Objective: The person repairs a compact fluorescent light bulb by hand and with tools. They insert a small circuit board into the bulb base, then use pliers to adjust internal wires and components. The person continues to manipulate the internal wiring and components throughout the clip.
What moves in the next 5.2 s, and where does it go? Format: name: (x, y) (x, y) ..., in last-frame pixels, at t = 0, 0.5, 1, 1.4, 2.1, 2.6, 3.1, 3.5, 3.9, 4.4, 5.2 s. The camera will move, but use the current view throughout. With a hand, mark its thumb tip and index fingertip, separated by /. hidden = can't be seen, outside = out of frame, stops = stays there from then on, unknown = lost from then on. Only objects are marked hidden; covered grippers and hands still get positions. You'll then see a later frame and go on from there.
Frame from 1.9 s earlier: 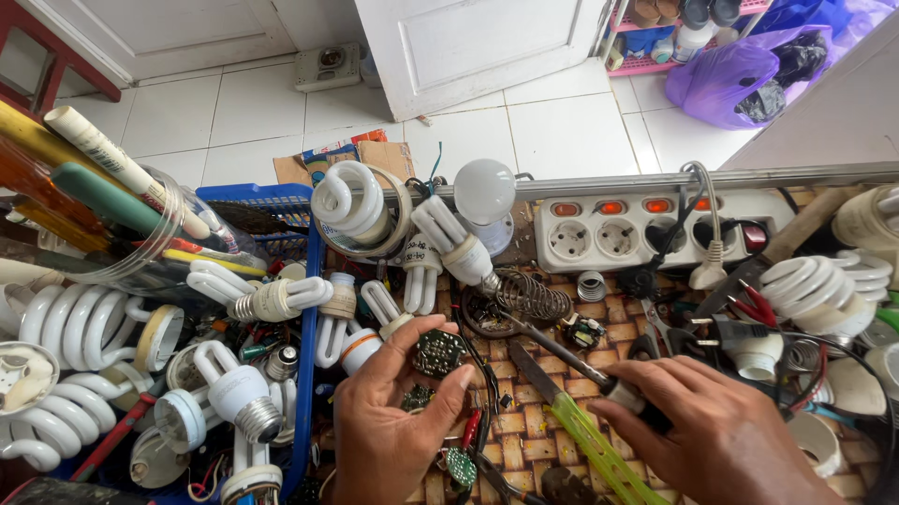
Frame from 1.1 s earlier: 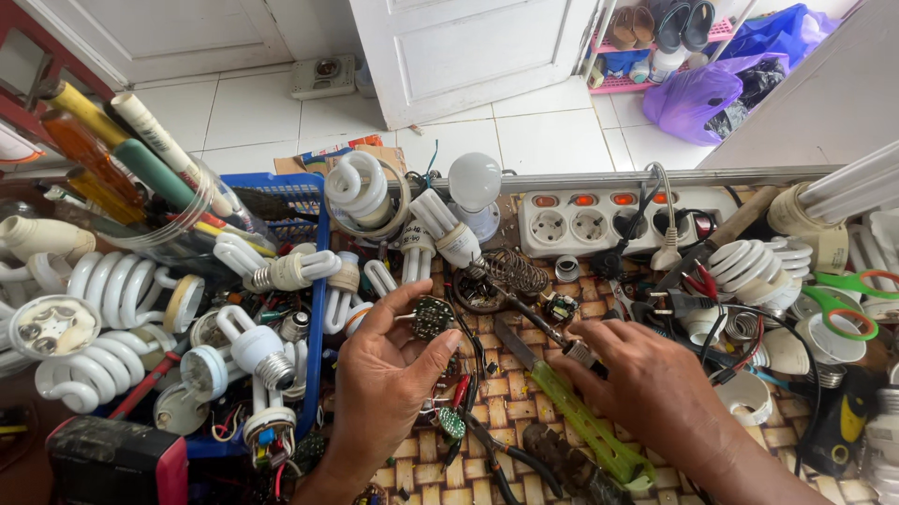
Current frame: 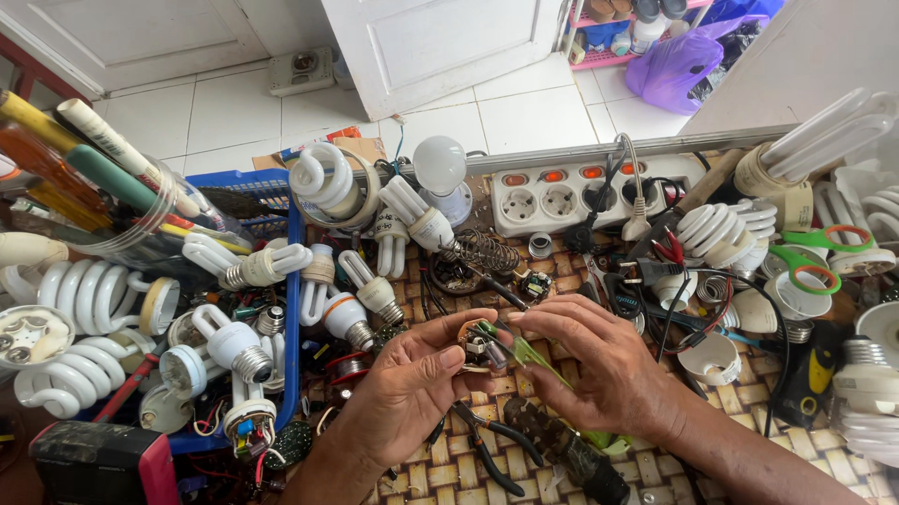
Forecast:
small round circuit board: (480, 345) (472, 339) (493, 348) (493, 347) (482, 330) (484, 316) (579, 288) (536, 269) (417, 265) (398, 266) (631, 240)
left hand: (462, 353)/(494, 316) (459, 348)/(479, 305) (481, 365)/(495, 324) (484, 363)/(489, 322) (484, 358)/(474, 306) (471, 325)/(478, 291) (578, 304)/(577, 261) (530, 290)/(533, 248) (415, 281)/(403, 241) (399, 283)/(384, 243) (634, 260)/(623, 216)
right hand: (525, 366)/(518, 323) (520, 367)/(524, 343) (509, 381)/(517, 361) (511, 374)/(527, 360) (562, 326)/(562, 317) (637, 256)/(638, 252) (709, 229)/(708, 226) (672, 239)/(673, 235) (572, 268)/(571, 264) (582, 239)/(585, 236) (748, 198)/(753, 186)

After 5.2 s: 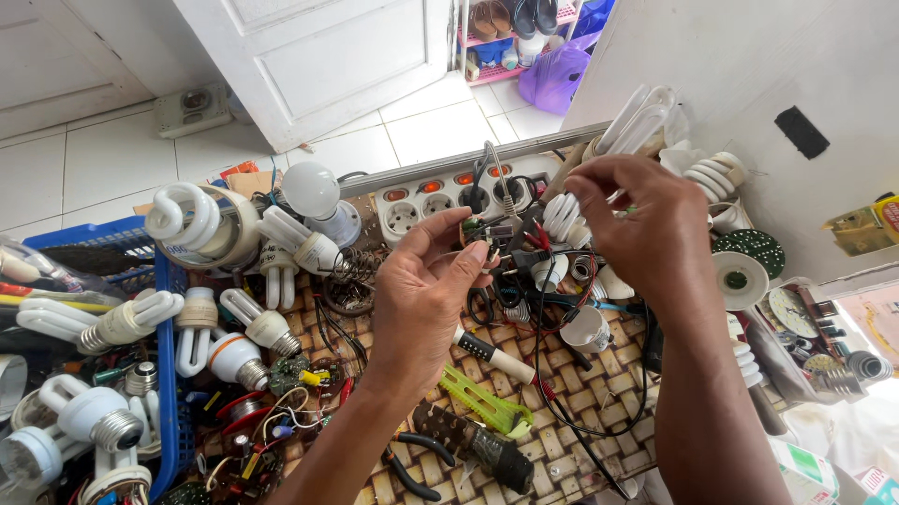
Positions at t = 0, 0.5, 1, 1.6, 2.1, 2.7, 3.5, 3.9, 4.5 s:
small round circuit board: (480, 236) (455, 265) (404, 293) (373, 290) (374, 287) (385, 313) stops
white spiral fluorescent bulb: (566, 219) (565, 216) (500, 259) (406, 351) (382, 358) (389, 386) stops
left hand: (484, 254)/(473, 215) (454, 282)/(448, 232) (400, 321)/(392, 273) (368, 311)/(360, 272) (357, 302)/(363, 282) (374, 324)/(388, 289) (378, 329)/(387, 290) (376, 328)/(386, 292) (370, 321)/(385, 296)
right hand: (570, 185)/(572, 175) (544, 229)/(569, 187) (490, 303)/(491, 204) (395, 393)/(389, 323) (366, 435)/(381, 336) (416, 342)/(414, 324) (415, 350)/(417, 325) (418, 339)/(413, 327) (415, 337)/(410, 322)

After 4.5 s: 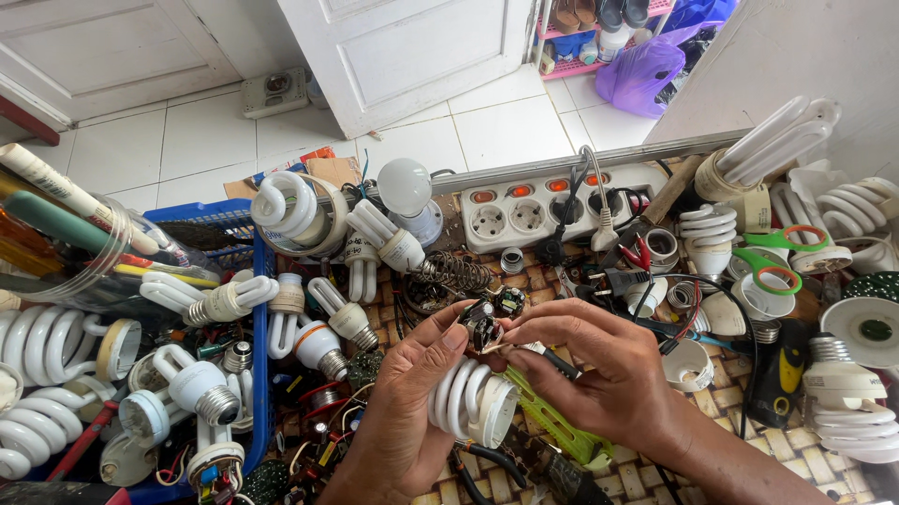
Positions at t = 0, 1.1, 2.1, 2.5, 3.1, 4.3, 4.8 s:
small round circuit board: (480, 328) (539, 322) (538, 351) (545, 354) (541, 357) (518, 370) (516, 370)
white spiral fluorescent bulb: (472, 401) (478, 376) (478, 371) (481, 376) (490, 378) (481, 389) (477, 389)
left hand: (462, 329)/(474, 303) (467, 339)/(492, 339) (495, 415)/(490, 337) (508, 429)/(490, 345) (535, 430)/(511, 337) (544, 426)/(518, 340) (544, 423)/(513, 343)
right hand: (516, 356)/(511, 339) (562, 333)/(564, 302) (549, 376)/(570, 339) (561, 372)/(577, 335) (552, 384)/(578, 349) (520, 385)/(544, 358) (526, 383)/(545, 361)

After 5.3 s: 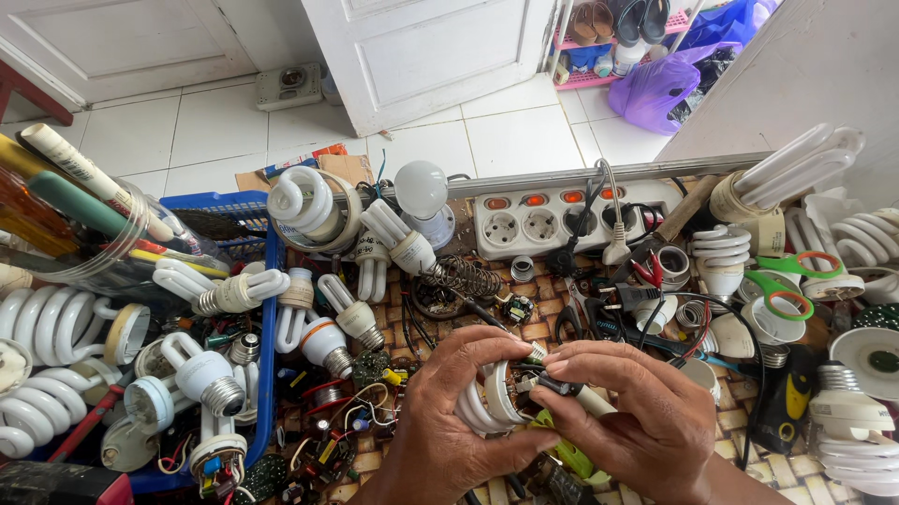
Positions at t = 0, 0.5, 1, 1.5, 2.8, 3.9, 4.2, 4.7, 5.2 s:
small round circuit board: (527, 383) (529, 382) (530, 381) (528, 381) (524, 369) (514, 358) (522, 347) (531, 331) (517, 352)
white spiral fluorescent bulb: (487, 398) (486, 396) (488, 396) (487, 394) (482, 385) (470, 379) (479, 378) (475, 378) (471, 378)
left hand: (557, 435)/(525, 352) (546, 425)/(521, 348) (550, 426)/(526, 348) (536, 418)/(523, 349) (540, 408)/(516, 345) (508, 402)/(487, 339) (511, 415)/(486, 344) (516, 410)/(483, 342) (514, 403)/(484, 337)
right hand: (535, 394)/(562, 373) (534, 391)/(564, 370) (543, 389)/(568, 369) (539, 386)/(563, 369) (537, 374)/(559, 359) (530, 368)/(536, 349) (546, 356)/(549, 344) (563, 333)/(568, 314) (539, 371)/(548, 355)

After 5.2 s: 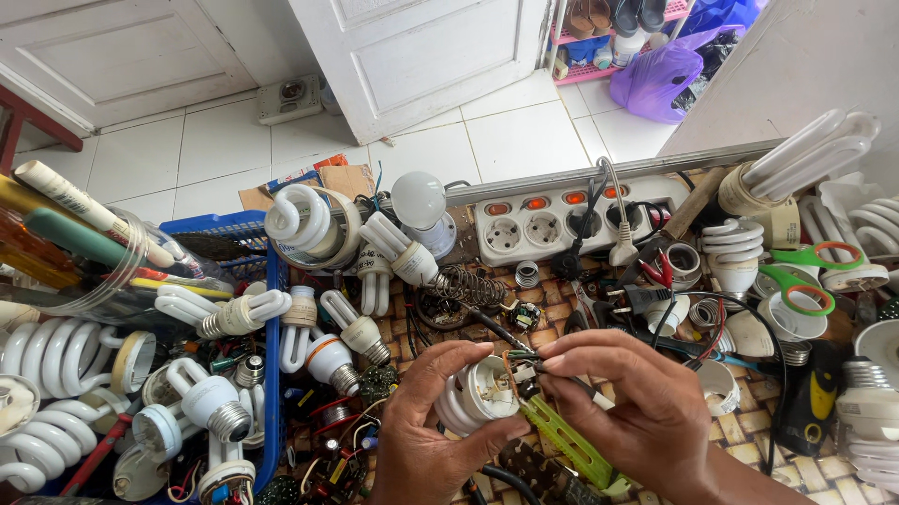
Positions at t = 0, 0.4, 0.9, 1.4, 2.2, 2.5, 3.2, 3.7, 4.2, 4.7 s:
small round circuit board: (521, 368) (509, 382) (497, 375) (484, 397) (488, 402) (486, 404) (477, 408) (478, 407) (481, 411) (491, 420)
white spiral fluorescent bulb: (476, 394) (474, 397) (458, 393) (450, 417) (451, 422) (450, 423) (445, 420) (449, 423) (457, 425) (470, 434)
left hand: (522, 419)/(488, 351) (525, 419)/(493, 349) (510, 412)/(477, 347) (502, 434)/(468, 366) (506, 439)/(475, 371) (504, 439)/(476, 373) (499, 427)/(474, 375) (490, 425)/(471, 377) (488, 419)/(478, 385) (495, 430)/(487, 394)
right hand: (545, 386)/(554, 369) (537, 402)/(536, 390) (519, 383)/(524, 370) (504, 402)/(506, 393) (510, 411)/(509, 405) (509, 409)/(508, 403) (494, 430)/(489, 401) (512, 416)/(493, 391) (494, 426)/(487, 408) (499, 413)/(502, 413)

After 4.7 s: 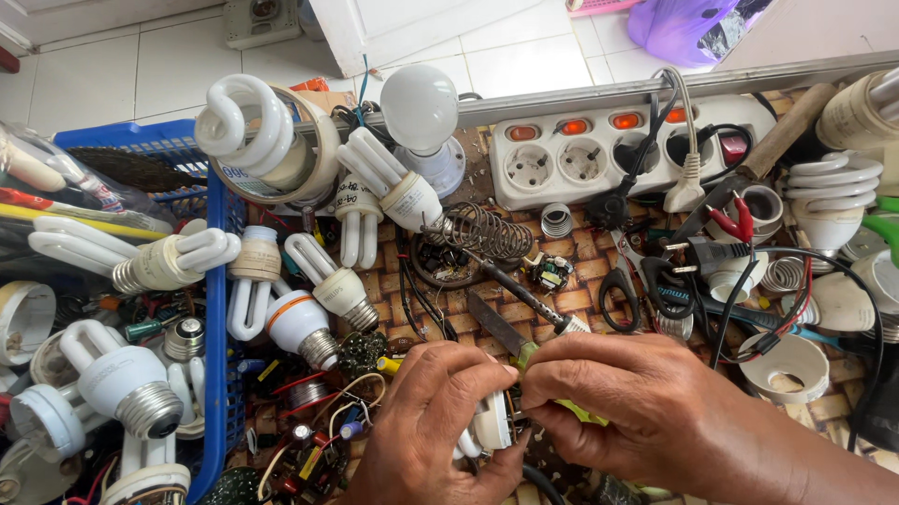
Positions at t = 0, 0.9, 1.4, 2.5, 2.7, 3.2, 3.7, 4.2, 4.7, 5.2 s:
small round circuit board: (514, 411) (520, 425) (508, 405) (452, 370) (459, 376) (452, 357) (447, 347) (472, 348) (453, 378) (440, 360)
white spiral fluorescent bulb: (483, 426) (495, 434) (483, 416) (407, 396) (413, 403) (410, 385) (407, 372) (424, 376) (404, 414) (412, 391)
black-handled pliers: (535, 480) (535, 480) (535, 480) (535, 480) (535, 480) (535, 480) (535, 480) (535, 480) (487, 468) (618, 391)
left hand: (516, 422)/(508, 375) (523, 432)/(518, 382) (512, 415)/(505, 364) (481, 392)/(433, 332) (491, 397)/(443, 339) (476, 379)/(433, 325) (469, 365)/(428, 316) (491, 373)/(452, 315) (480, 393)/(431, 345) (464, 370)/(413, 335)
right hand: (528, 404)/(531, 403) (534, 411)/(525, 396) (517, 414)/(518, 406) (581, 361)/(579, 330) (564, 375)/(563, 352) (708, 251)/(703, 224) (715, 251)/(703, 229) (598, 377)/(584, 354) (516, 450)/(533, 446) (639, 389)/(669, 411)

